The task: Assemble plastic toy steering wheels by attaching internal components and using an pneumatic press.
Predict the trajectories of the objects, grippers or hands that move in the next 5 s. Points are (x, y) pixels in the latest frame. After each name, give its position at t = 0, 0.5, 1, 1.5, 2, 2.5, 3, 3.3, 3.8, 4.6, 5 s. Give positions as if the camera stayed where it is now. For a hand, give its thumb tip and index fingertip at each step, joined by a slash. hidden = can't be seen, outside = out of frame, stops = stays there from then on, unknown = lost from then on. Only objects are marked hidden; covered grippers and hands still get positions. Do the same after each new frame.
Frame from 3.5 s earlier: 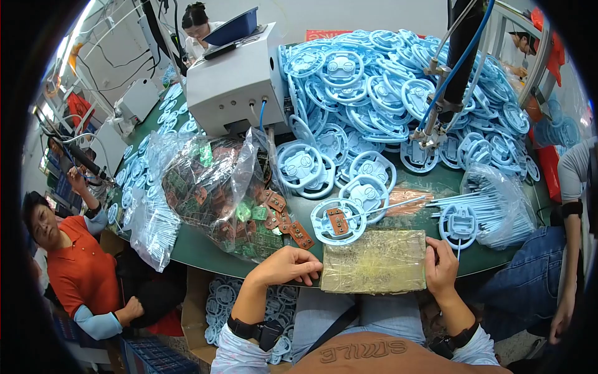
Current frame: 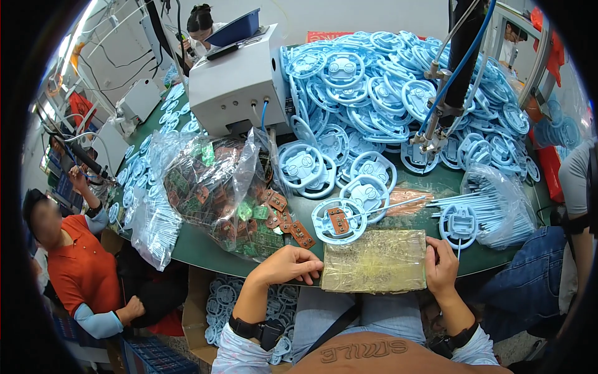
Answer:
blue steering wheel half with circuit board and antenna: (338, 222) (338, 222) (338, 222) (338, 222) (338, 222) (338, 222) (338, 222) (338, 222) (338, 222) (335, 219) (350, 254)
blue toy steering wheel with antenna: (458, 225) (458, 225) (458, 225) (458, 225) (458, 225) (458, 225) (458, 225) (458, 225) (458, 225) (461, 224) (459, 201)

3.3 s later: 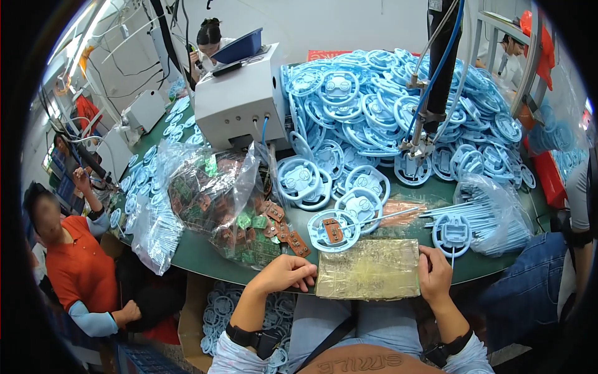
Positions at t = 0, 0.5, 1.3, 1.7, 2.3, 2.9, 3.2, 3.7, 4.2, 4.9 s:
blue steering wheel half with circuit board and antenna: (334, 231) (334, 231) (329, 228) (343, 261) (358, 269) (356, 272) (358, 270) (358, 272) (356, 274) (352, 270)
blue toy steering wheel with antenna: (452, 235) (452, 235) (454, 232) (451, 210) (443, 197) (434, 195) stops
blue steering wheel front cover: (359, 209) (359, 209) (359, 209) (359, 209) (359, 209) (359, 209) (359, 209) (346, 209) (342, 200) (368, 265)
left hand: (314, 267)/(315, 276) (310, 264)/(313, 273) (303, 237)/(303, 226) (312, 265)/(317, 249) (334, 276)/(335, 257) (327, 272)/(329, 259) (323, 275)/(328, 267) (339, 274)/(343, 266) (341, 275)/(346, 263) (344, 268)/(355, 254)
right hand: (423, 256)/(422, 249) (425, 257)/(424, 249) (466, 263)/(469, 248) (475, 230)/(468, 224) (466, 220)/(464, 213) (401, 220)/(400, 208) (378, 202)/(380, 189) (365, 209)/(369, 195) (348, 207)/(362, 190) (376, 290)/(369, 254)

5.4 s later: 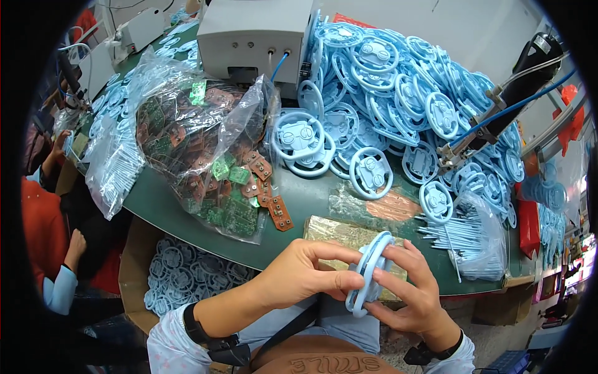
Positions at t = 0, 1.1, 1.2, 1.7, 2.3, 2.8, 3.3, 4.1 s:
blue steering wheel half with circuit board and antenna: (363, 273) (371, 278) (370, 279) (347, 256) (339, 245) (351, 259) (362, 245) (350, 253)
blue steering wheel front cover: (375, 274) (381, 280) (379, 281) (346, 260) (339, 254) (352, 266) (362, 252) (349, 254)
black pneumatic screwdriver with blue hose: (500, 114) (500, 114) (500, 114) (500, 114) (500, 114) (500, 114) (500, 114) (501, 147)
left hand: (358, 278)/(369, 261) (363, 288)/(370, 274) (361, 290)/(369, 276) (331, 282)/(336, 240) (325, 274)/(328, 239) (336, 280)/(341, 244) (329, 259)/(344, 224) (332, 285)/(367, 235)
right hand: (368, 306)/(367, 275) (376, 309)/(372, 283) (376, 309)/(371, 283) (390, 287)/(396, 270) (354, 277)/(356, 254) (355, 269)/(361, 244) (377, 259)/(377, 237) (543, 112)/(514, 89)

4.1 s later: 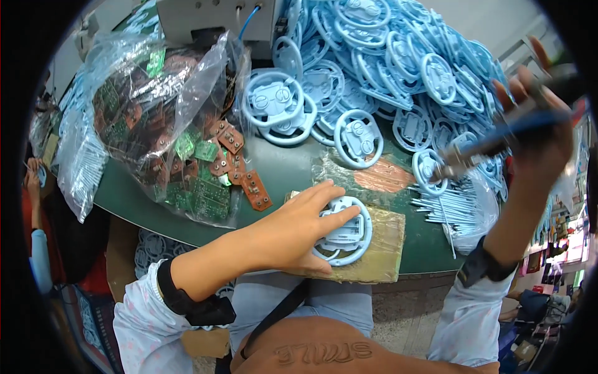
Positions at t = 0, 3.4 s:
black pneumatic screwdriver with blue hose: (523, 126) (446, 201)
left hand: (323, 267)/(360, 212) (324, 268)/(359, 243)

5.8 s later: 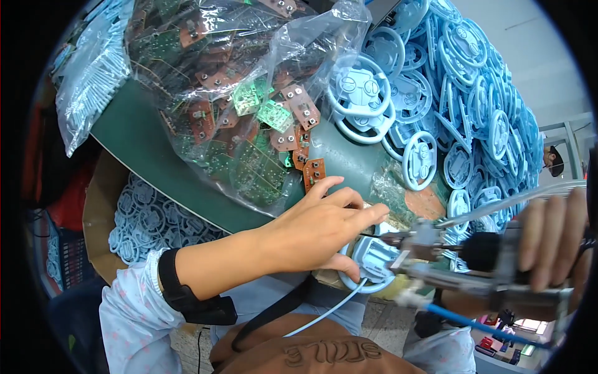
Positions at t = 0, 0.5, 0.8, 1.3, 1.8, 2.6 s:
blue steering wheel half with circuit board and antenna: (371, 258) (360, 244) hidden hidden hidden hidden
blue toy steering wheel with antenna: (458, 211) (458, 211) (458, 211) (458, 211) (458, 211) (462, 225)
blue steering wheel front cover: (370, 260) (360, 245) hidden hidden hidden hidden
black pneumatic screwdriver with blue hose: hidden (547, 260) (542, 256) (541, 242) (566, 194) (551, 141)
brown circuit board with buttons: (315, 173) (315, 173) (315, 173) (315, 173) (312, 167) (308, 157)
left hand: (353, 275)/(382, 216) (322, 312)/(306, 312) (300, 318)/(354, 273) (348, 283)/(390, 276) (304, 202)/(331, 192) (299, 177)/(323, 146)

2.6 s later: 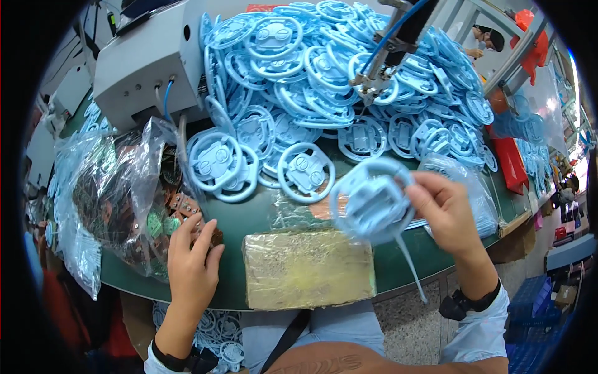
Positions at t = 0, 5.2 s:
blue toy steering wheel with antenna: (374, 201) (315, 276)
black pneumatic screwdriver with blue hose: (406, 33) (308, 247)
left hand: (217, 251)/(212, 224) (310, 308)/(327, 268)
right hand: (414, 185)/(405, 179) (552, 196)/outside

